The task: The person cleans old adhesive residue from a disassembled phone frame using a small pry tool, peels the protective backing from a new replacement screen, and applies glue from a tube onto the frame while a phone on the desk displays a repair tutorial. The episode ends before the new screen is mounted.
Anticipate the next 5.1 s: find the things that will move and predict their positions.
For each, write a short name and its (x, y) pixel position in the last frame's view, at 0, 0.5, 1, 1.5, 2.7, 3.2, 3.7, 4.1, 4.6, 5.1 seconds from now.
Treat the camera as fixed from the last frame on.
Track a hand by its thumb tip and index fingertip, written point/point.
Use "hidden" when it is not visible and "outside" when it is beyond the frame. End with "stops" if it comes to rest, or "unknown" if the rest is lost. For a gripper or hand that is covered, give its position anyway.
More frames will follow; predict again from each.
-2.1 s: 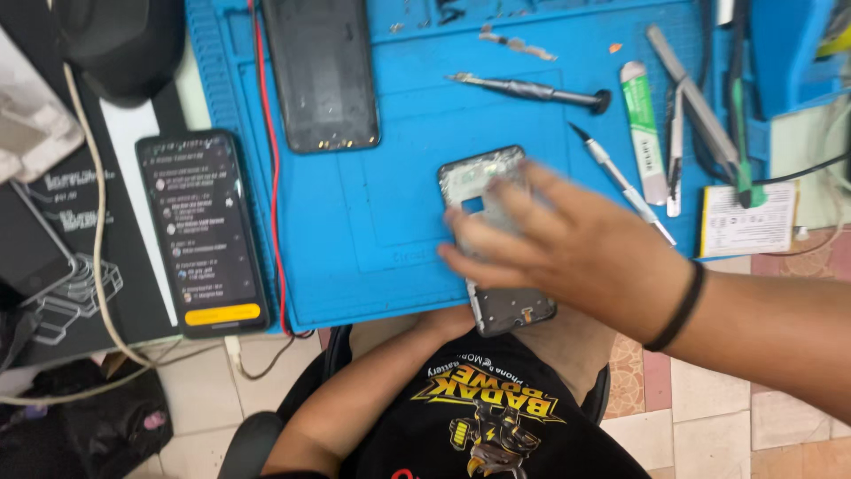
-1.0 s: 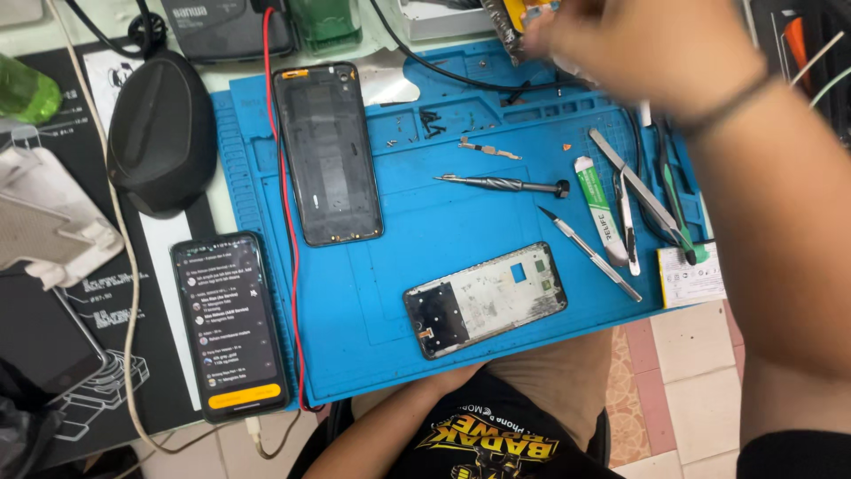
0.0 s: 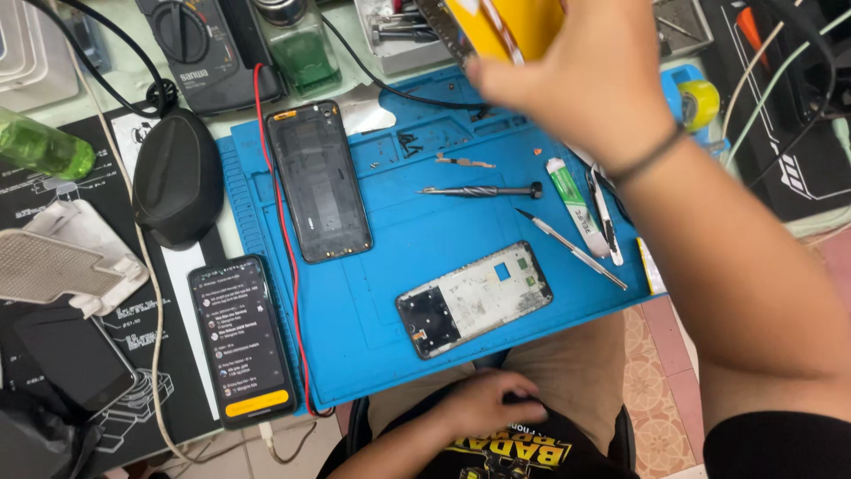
yellow-backed replacement screen: (505, 27) (485, 279) (509, 293) (522, 304) (520, 342) (554, 342) (565, 337) (564, 337) (571, 332) (572, 329)
left hand: (555, 414)/(547, 384) (515, 322)/(494, 288) (539, 345)/(521, 310) (552, 358)/(530, 317) (592, 471)/(552, 379) (604, 448)/(578, 358) (613, 437)/(593, 351) (614, 437)/(596, 352) (618, 439)/(594, 351) (618, 438)/(597, 366)
right hand: (492, 93)/(528, 0) (520, 376)/(597, 264) (571, 381)/(578, 299) (575, 404)/(593, 308) outside/(638, 373) (650, 467)/(670, 442) (642, 463)/(656, 434) (643, 464)/(659, 430) (643, 459)/(657, 431) (649, 457)/(664, 434)

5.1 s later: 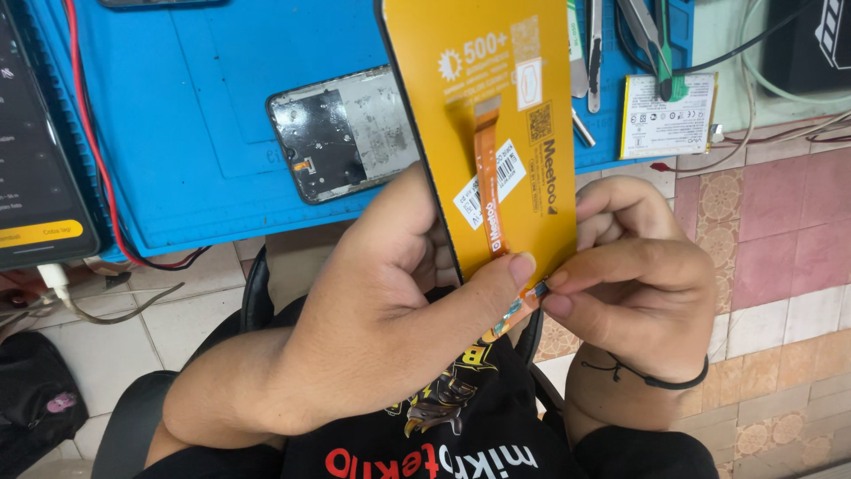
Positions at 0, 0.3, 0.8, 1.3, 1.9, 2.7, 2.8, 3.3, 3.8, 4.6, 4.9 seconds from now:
yellow-backed replacement screen: (489, 140) (493, 140) (521, 143) (535, 149) (526, 145) (517, 148) (505, 144) (507, 151) (536, 160) (563, 162) (560, 162)
left hand: (514, 271)/(510, 183) (518, 271)/(516, 172) (532, 281)/(535, 206) (540, 282)/(545, 206) (537, 280)/(541, 201) (536, 280)/(537, 217) (532, 278)/(536, 201) (531, 285)/(531, 219) (539, 295)/(545, 221) (558, 296)/(561, 245) (551, 298)/(552, 247)
right hand: (544, 306)/(567, 282) (545, 304)/(568, 282) (551, 304)/(572, 290) (550, 310)/(575, 290) (550, 306)/(575, 285) (553, 305)/(575, 284) (553, 304)/(577, 281) (553, 312)/(575, 290) (552, 310)/(575, 295) stops

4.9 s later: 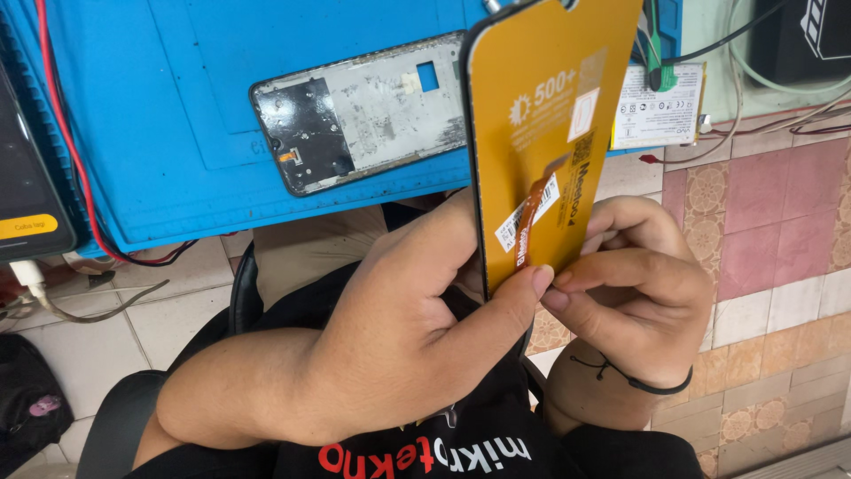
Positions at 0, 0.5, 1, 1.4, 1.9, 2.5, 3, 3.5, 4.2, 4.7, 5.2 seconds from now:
yellow-backed replacement screen: (548, 149) (530, 148) (556, 163) (565, 163) (559, 163) (550, 160) (537, 160) (576, 168) (586, 169) (578, 164) (577, 166)
left hand: (540, 284)/(541, 233) (540, 286)/(542, 223) (545, 286)/(553, 223) (547, 289)/(554, 234) (546, 288)/(551, 225) (550, 289)/(556, 228) (545, 292)/(547, 221) (550, 297)/(555, 242) (560, 301)/(542, 274) (559, 295)/(560, 231) (556, 294)/(562, 226)
right hand: (544, 303)/(570, 283) (551, 305)/(574, 285) (549, 299)/(575, 289) (550, 300)/(575, 292) (547, 300)/(573, 288) (550, 298)/(576, 285) (554, 310)/(577, 294) (554, 305)/(578, 296) (548, 312)/(572, 301) (553, 318)/(569, 292) (545, 313)/(555, 286)

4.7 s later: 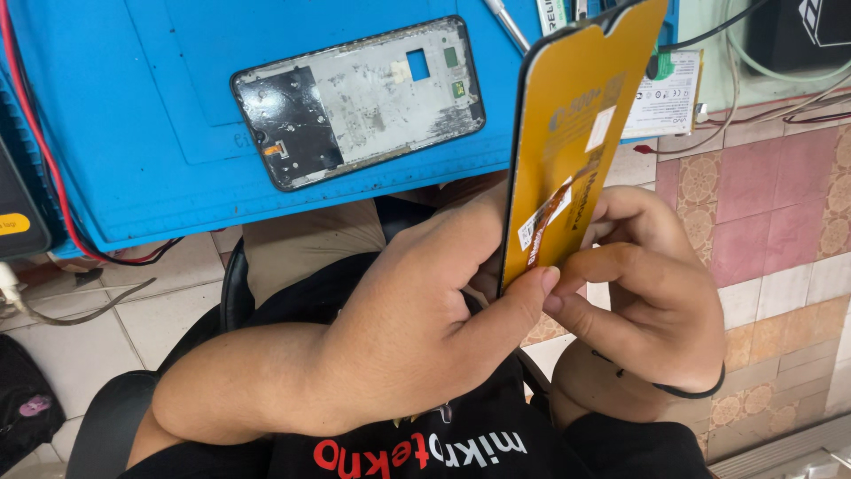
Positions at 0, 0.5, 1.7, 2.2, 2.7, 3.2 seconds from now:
yellow-backed replacement screen: (572, 153) (571, 155) (546, 145) (536, 155) (533, 161) (519, 160)
left hand: (552, 287)/(553, 222) (549, 286)/(555, 216) (543, 266)/(547, 216) (539, 268)/(557, 208) (538, 276)/(556, 218) (530, 261)/(542, 190)
right hand: (546, 310)/(563, 283) (538, 305)/(548, 278) (537, 292)/(560, 276) (540, 304)/(568, 290) (557, 311)/(572, 295) (560, 301)/(600, 281)

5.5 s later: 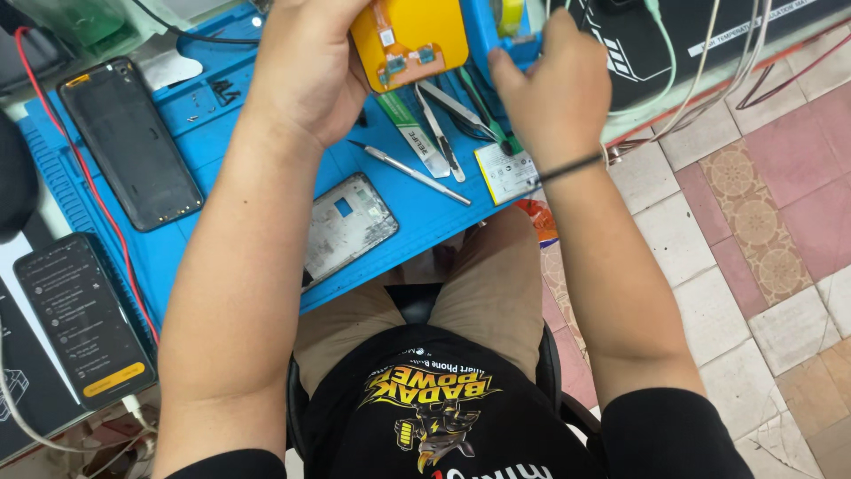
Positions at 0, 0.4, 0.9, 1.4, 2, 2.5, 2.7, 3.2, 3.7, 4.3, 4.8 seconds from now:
yellow-backed replacement screen: (407, 29) (394, 56) (409, 68) (412, 80) (413, 84) (391, 71) (324, 84) (335, 117) (415, 193) (433, 198) (445, 207)
blue tape dispenser with yellow roll: (508, 27) (443, 152) (444, 163) (444, 163) (444, 163) (440, 152) (492, 68) (467, 98) stops
left hand: outside (355, 22)/(357, 7) (367, 45)/(371, 25) (373, 56)/(376, 49) (380, 55)/(379, 53) (345, 33)/(340, 24) (285, 64)/(281, 40) (345, 153)/(343, 111) (410, 253)/(426, 204) (422, 253)/(439, 210) (430, 262)/(449, 219)
right hand: (488, 48)/(536, 45) (466, 207)/(497, 167) (475, 185)/(474, 168) (495, 172)/(495, 169) (498, 186)/(497, 190) (458, 191)/(498, 119) (500, 113)/(562, 53) (518, 94)/(524, 86) (500, 222)/(500, 202) (520, 255)/(514, 215) (519, 287)/(520, 259)

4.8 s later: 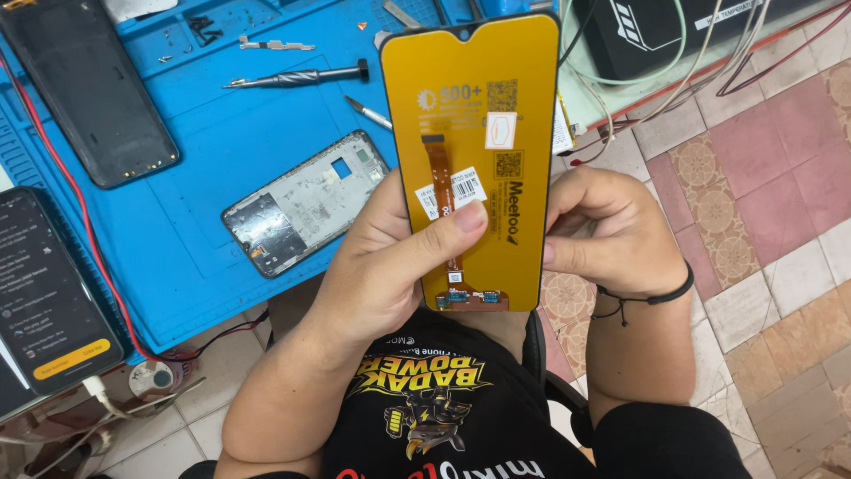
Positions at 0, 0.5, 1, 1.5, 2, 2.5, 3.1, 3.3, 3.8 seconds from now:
yellow-backed replacement screen: (472, 162) (437, 131) (461, 119) (489, 127) (457, 131) (451, 138) (451, 140) (457, 145) (470, 159)
left hand: (464, 216)/(480, 172) (450, 163)/(455, 134) (473, 176)/(479, 155) (484, 194)/(486, 169) (464, 185)/(472, 167) (462, 188)/(466, 161) (462, 190)/(465, 161) (469, 191)/(472, 162) (483, 234)/(482, 196)
right hand: (541, 251)/(542, 222) (538, 264)/(549, 243) (500, 250)/(512, 226) (494, 239)/(520, 216) (497, 244)/(521, 199) (491, 252)/(516, 213) (505, 241)/(516, 218) (494, 243)/(515, 220) (502, 250)/(510, 233)

